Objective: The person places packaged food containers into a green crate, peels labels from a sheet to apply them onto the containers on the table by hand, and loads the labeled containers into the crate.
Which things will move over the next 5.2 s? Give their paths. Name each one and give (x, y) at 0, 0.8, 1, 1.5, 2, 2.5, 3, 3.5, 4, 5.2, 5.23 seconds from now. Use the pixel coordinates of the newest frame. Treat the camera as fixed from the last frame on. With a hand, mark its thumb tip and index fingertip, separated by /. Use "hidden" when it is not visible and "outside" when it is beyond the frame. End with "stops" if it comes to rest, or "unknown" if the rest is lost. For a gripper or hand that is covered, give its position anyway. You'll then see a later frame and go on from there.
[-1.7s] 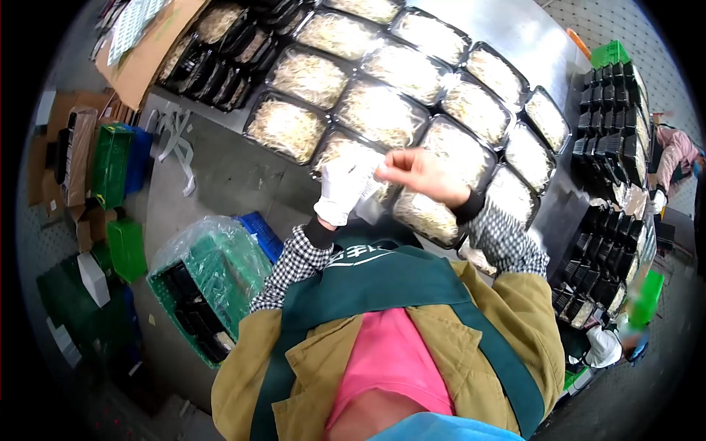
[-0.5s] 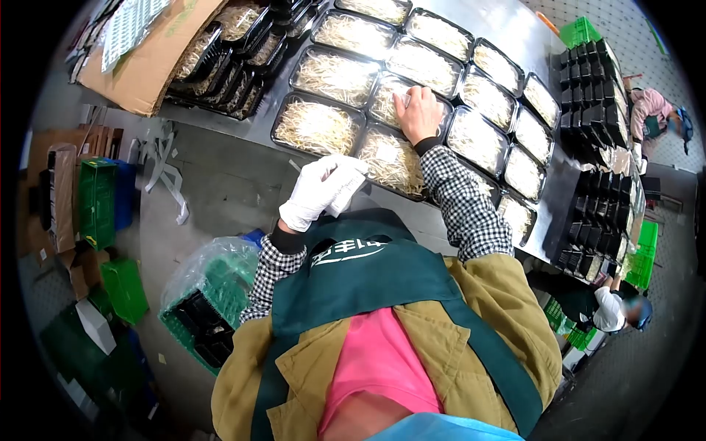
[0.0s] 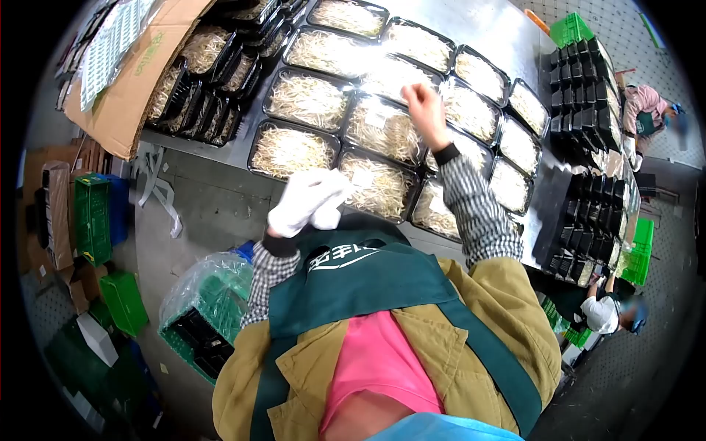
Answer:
white label backing strip: (328, 214) (331, 205) (322, 200) (324, 187) (312, 201) (320, 197) (315, 180) (305, 222) (312, 206) (325, 189) (325, 189)
left hand: (342, 191)/(345, 192) (353, 153)/(358, 152) (330, 147)/(336, 143) (320, 151)/(325, 150) (296, 164)/(300, 159) (309, 168)/(310, 162) (285, 160)/(289, 155) (259, 219)/(262, 211) (268, 198)/(272, 199) (68, 134)/(57, 146) (72, 121)/(59, 137)
right hand: (405, 88)/(406, 94) (416, 38)/(419, 41) (406, 32)/(418, 30) (340, 85)/(343, 92) (353, 4)/(361, 1) (318, 42)/(327, 47) (297, 153)/(301, 158) (290, 86)/(305, 79) (279, 167)/(287, 171) (356, 156)/(356, 152) (356, 157)/(357, 153)

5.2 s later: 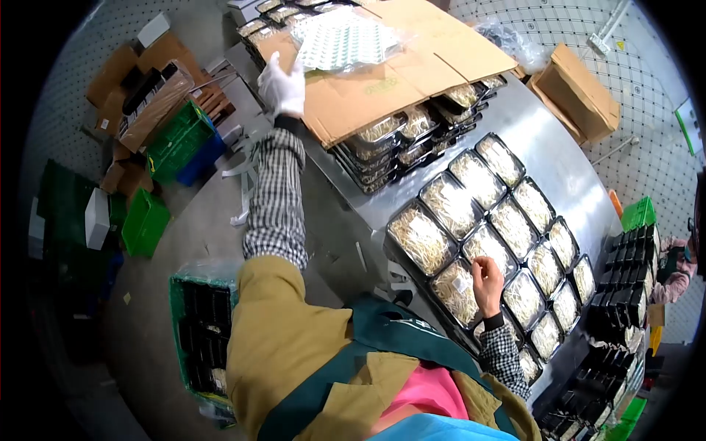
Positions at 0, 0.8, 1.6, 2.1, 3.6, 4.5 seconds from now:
sheet of round green stickers: (342, 45) (502, 295) (503, 391) (493, 358) (549, 320) (515, 315)
left hand: (298, 65)/(275, 61) (496, 273)/(497, 263) (508, 352)/(508, 351) (509, 329)/(510, 324) (539, 285)/(542, 277) (517, 274)/(516, 271)
right hand: (476, 265)/(478, 262) (519, 308)/(526, 307) (519, 364)/(526, 359) (523, 375)/(539, 374) (559, 322)/(557, 322) (590, 288)/(594, 284)

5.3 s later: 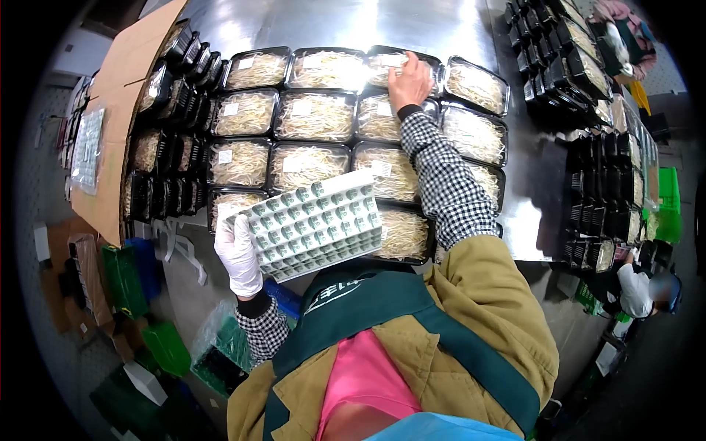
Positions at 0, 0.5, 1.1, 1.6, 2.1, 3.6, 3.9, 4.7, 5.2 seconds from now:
sheet of round green stickers: (314, 225) (295, 234) (284, 269) (291, 274) (250, 268) (233, 308) (241, 310) (217, 270) (212, 231)
left hand: (239, 216)/(243, 209) (234, 218)/(229, 199) (241, 237)/(245, 232) (242, 244)/(247, 247) (189, 255)/(197, 249) (205, 281)/(211, 274) (215, 291)/(218, 277) (181, 261)/(186, 252) (182, 218)/(186, 207)
right hand: (396, 70)/(409, 55) (399, 119)/(405, 116) (294, 246)/(281, 239) (386, 182)/(412, 162) (395, 243)/(415, 232) (219, 295)/(212, 296) (289, 179)/(304, 157) (322, 98)/(331, 91) (311, 67)/(316, 65)

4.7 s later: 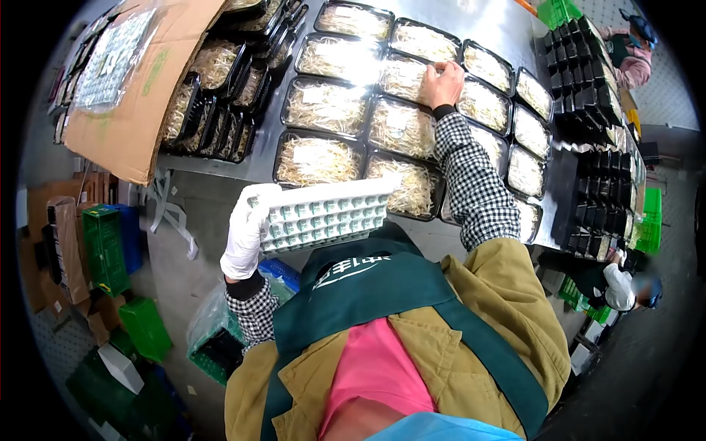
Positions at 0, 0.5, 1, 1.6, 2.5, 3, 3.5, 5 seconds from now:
sheet of round green stickers: (325, 215) (346, 165) (337, 177) (249, 163) (254, 192) (249, 217) (241, 228) (106, 71)
left hand: (268, 201)/(274, 190) (301, 137)/(303, 127) (304, 148)/(302, 146) (202, 172)/(198, 158) (194, 187)/(194, 185) (197, 211)/(194, 207) (197, 218)/(193, 216) (296, 111)/(290, 108)
right hand: (430, 69)/(439, 65) (424, 38)/(427, 38) (316, 46)/(317, 45) (351, 21)/(357, 16) (287, 164)/(266, 141) (329, 52)/(345, 38) (314, 102)/(331, 89) (541, 194)/(542, 199)

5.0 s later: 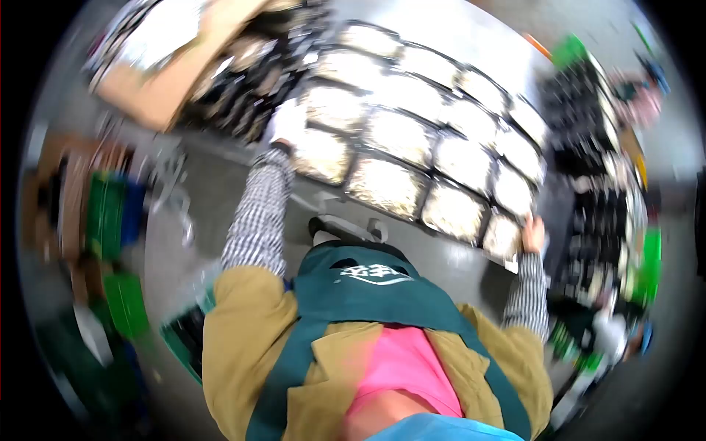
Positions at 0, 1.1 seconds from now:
left hand: (305, 106)/(300, 103) (271, 227)/(258, 220)

